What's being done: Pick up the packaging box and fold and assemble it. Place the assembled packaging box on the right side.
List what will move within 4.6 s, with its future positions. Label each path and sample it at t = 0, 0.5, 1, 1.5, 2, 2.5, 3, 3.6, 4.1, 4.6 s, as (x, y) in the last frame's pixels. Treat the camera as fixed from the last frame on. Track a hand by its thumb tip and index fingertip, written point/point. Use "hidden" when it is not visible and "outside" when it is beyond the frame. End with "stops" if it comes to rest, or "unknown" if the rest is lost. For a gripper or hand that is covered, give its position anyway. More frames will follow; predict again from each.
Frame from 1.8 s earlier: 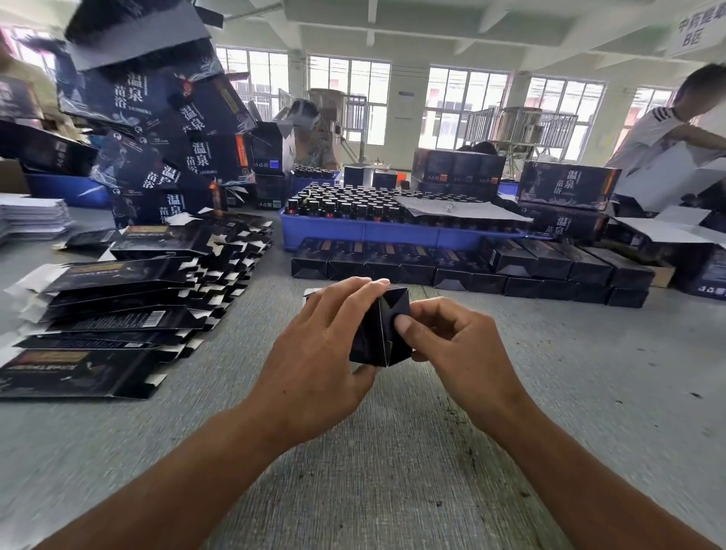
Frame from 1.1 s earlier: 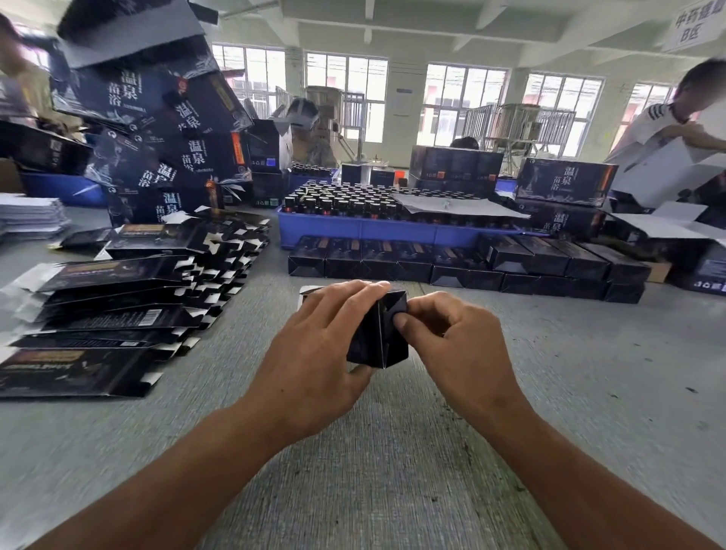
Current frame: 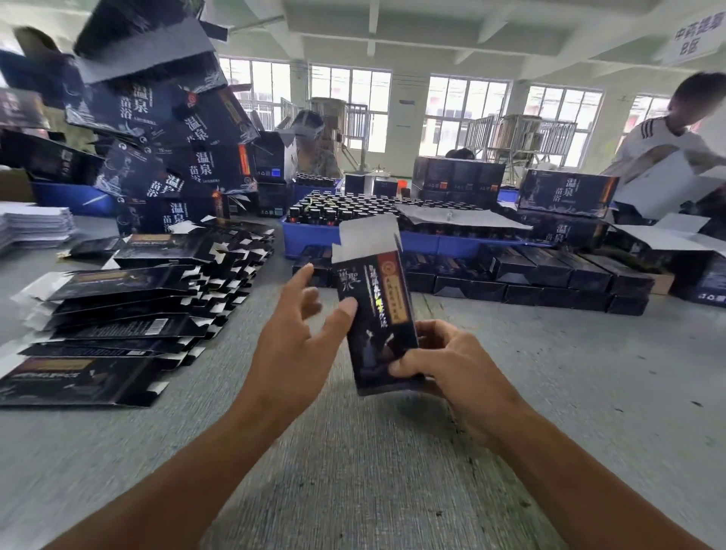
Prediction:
black packaging box: (378, 318) (383, 345) (382, 349) (384, 351) (384, 352) (385, 353) (353, 320) (418, 282) (462, 253) (476, 261)
left hand: (352, 302)/(315, 257) (377, 330)/(351, 256) (362, 303)/(375, 281) (361, 303)/(372, 285) (364, 304)/(356, 276) (362, 306)/(376, 285) (345, 319)/(318, 262) (376, 352)/(367, 313) (385, 339)/(382, 328) (381, 357)/(373, 348)
right hand: (391, 374)/(392, 334) (412, 310)/(417, 271) (428, 298)/(403, 273) (426, 295)/(420, 265) (428, 297)/(418, 279) (420, 304)/(412, 290) (356, 378)/(373, 307) (417, 306)/(431, 283) (461, 261)/(473, 261) (400, 325)/(405, 305)

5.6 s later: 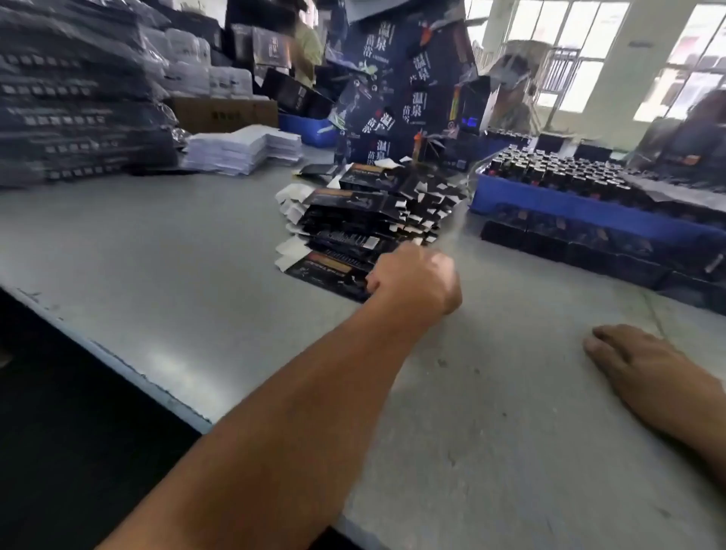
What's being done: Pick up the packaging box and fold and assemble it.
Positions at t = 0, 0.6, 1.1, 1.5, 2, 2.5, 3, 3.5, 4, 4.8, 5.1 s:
black packaging box: (338, 276) (566, 333) (593, 335) (611, 334) (624, 323) (675, 310) outside outside outside outside outside
left hand: (441, 289)/(430, 272) (575, 361)/(560, 294) (589, 378)/(546, 302) (589, 386)/(554, 300) (607, 365)/(559, 301) (634, 363)/(593, 281) (630, 368)/(637, 289) (623, 355)/(661, 290) (598, 343)/(628, 283) (587, 339)/(631, 278) (585, 344)/(630, 287)
right hand: (585, 339)/(591, 333) (598, 341)/(592, 334) (619, 346)/(595, 331) (630, 345)/(608, 328) (639, 333)/(625, 322) (654, 322)/(656, 315) (639, 330)/(625, 318) (655, 318)/(668, 272) (666, 306)/(724, 239) (618, 338)/(640, 271) (630, 331)/(646, 271)

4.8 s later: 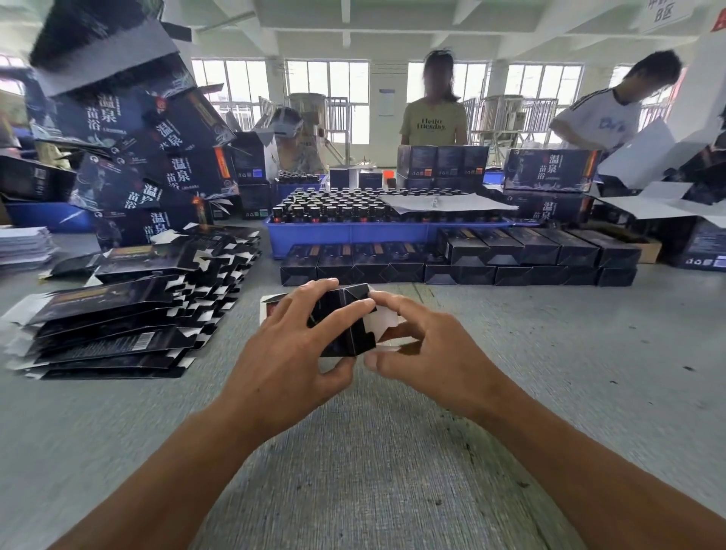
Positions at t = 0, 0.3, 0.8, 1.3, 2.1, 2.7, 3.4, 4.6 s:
black packaging box: (338, 321) (341, 322) (343, 326) (345, 328) (350, 332) (353, 332) (351, 318) (374, 349)
left hand: (352, 363)/(363, 298) (354, 367)/(365, 306) (357, 367)/(373, 307) (362, 368)/(367, 287) (384, 378)/(358, 287) (388, 376)/(361, 286) (332, 299)/(299, 257) (348, 297)/(360, 286)
right hand: (368, 355)/(368, 290) (378, 342)/(372, 288) (376, 337)/(373, 311) (371, 332)/(395, 307) (370, 327)/(367, 311) (367, 329)/(370, 306) (358, 375)/(365, 329) (405, 285)/(399, 257)

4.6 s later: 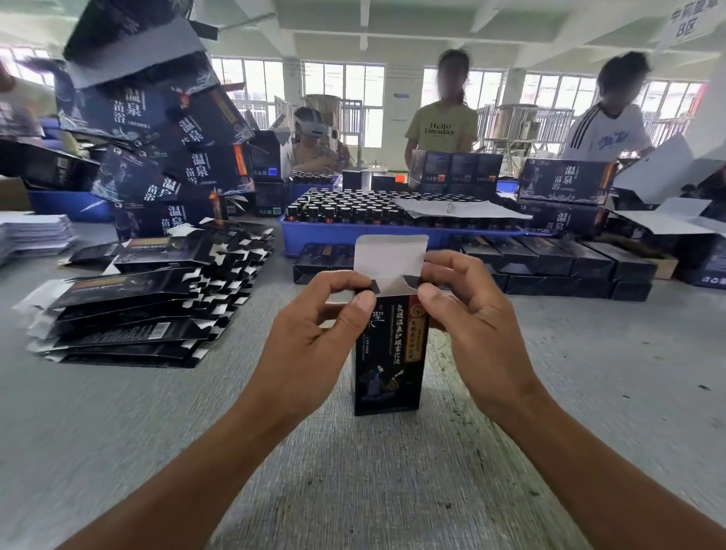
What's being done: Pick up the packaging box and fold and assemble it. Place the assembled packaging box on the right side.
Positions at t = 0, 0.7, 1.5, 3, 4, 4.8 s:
black packaging box: (390, 349) (389, 350) (389, 348) (440, 247) (446, 251) (446, 251)
black packaging box: (123, 332) (123, 332) (123, 332) (123, 332) (123, 332) (144, 339)
left hand: (368, 297)/(380, 286) (373, 298)/(369, 283) (377, 316)/(378, 282) (375, 349)/(366, 334) (358, 360)/(347, 350) (291, 339)/(264, 330)
right hand: (423, 288)/(418, 259) (422, 286)/(419, 279) (417, 293)/(418, 280) (440, 269)/(447, 238) (395, 344)/(391, 337) (391, 342)/(382, 335)

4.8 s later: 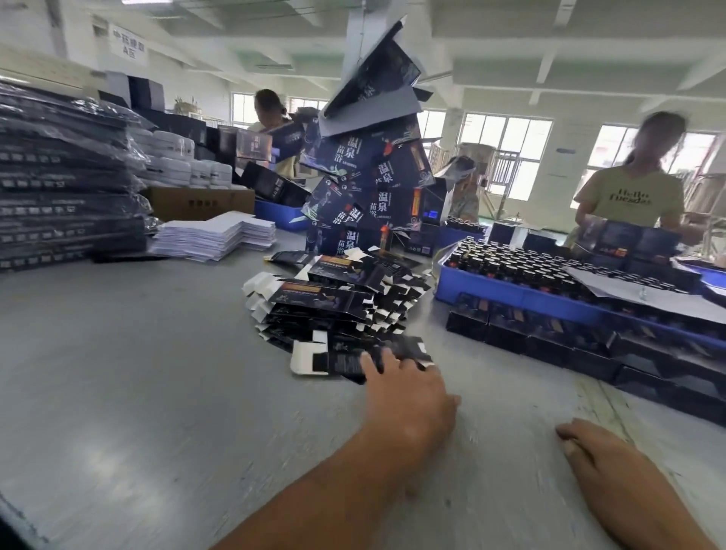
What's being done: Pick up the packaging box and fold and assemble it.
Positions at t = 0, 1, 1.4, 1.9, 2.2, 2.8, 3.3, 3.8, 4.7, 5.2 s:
black packaging box: (363, 356) (481, 406) (498, 397) (523, 401) (545, 414) (562, 406) (554, 399) (555, 399) (544, 396) (554, 403)
left hand: (456, 392)/(425, 371) (529, 451)/(487, 353) (524, 428)/(515, 357) (540, 456)/(554, 360) (596, 480)/(595, 375) (595, 465)/(619, 399) (583, 459)/(608, 400) (574, 460)/(603, 396) (552, 450)/(593, 393) (559, 455)/(606, 404)
right hand: (567, 438)/(551, 424) (596, 427)/(578, 406) (590, 416)/(594, 411) (593, 418)/(586, 391) (610, 441)/(601, 409) (637, 426)/(643, 390) (645, 421)/(660, 378) (647, 426)/(626, 395) (614, 467)/(612, 381) (602, 433)/(633, 392)

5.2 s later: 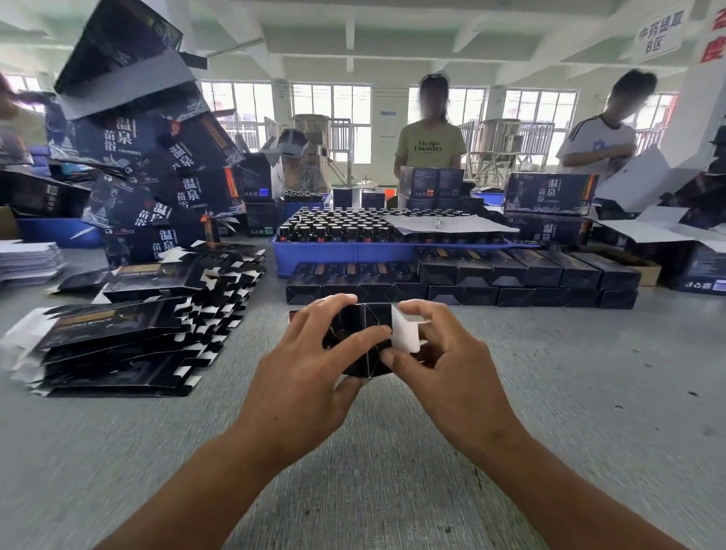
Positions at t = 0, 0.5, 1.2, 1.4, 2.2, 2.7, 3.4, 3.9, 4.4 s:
black packaging box: (356, 339) (361, 340) (365, 344) (367, 346) (366, 361) (379, 369) stops
left hand: (364, 382)/(382, 326) (373, 376)/(355, 285) (381, 382)/(367, 297) (378, 382)/(372, 297) (365, 336)/(337, 277) (361, 320)/(371, 300) (357, 319)/(374, 305) (352, 315)/(358, 277) (357, 327)/(372, 299)
right hand: (382, 351)/(395, 308) (391, 336)/(391, 325) (388, 340)/(389, 328) (380, 343)/(391, 310) (389, 337)/(399, 300) (411, 314)/(393, 289) (420, 304)/(406, 289) (414, 314)/(404, 297) (408, 319)/(404, 302)

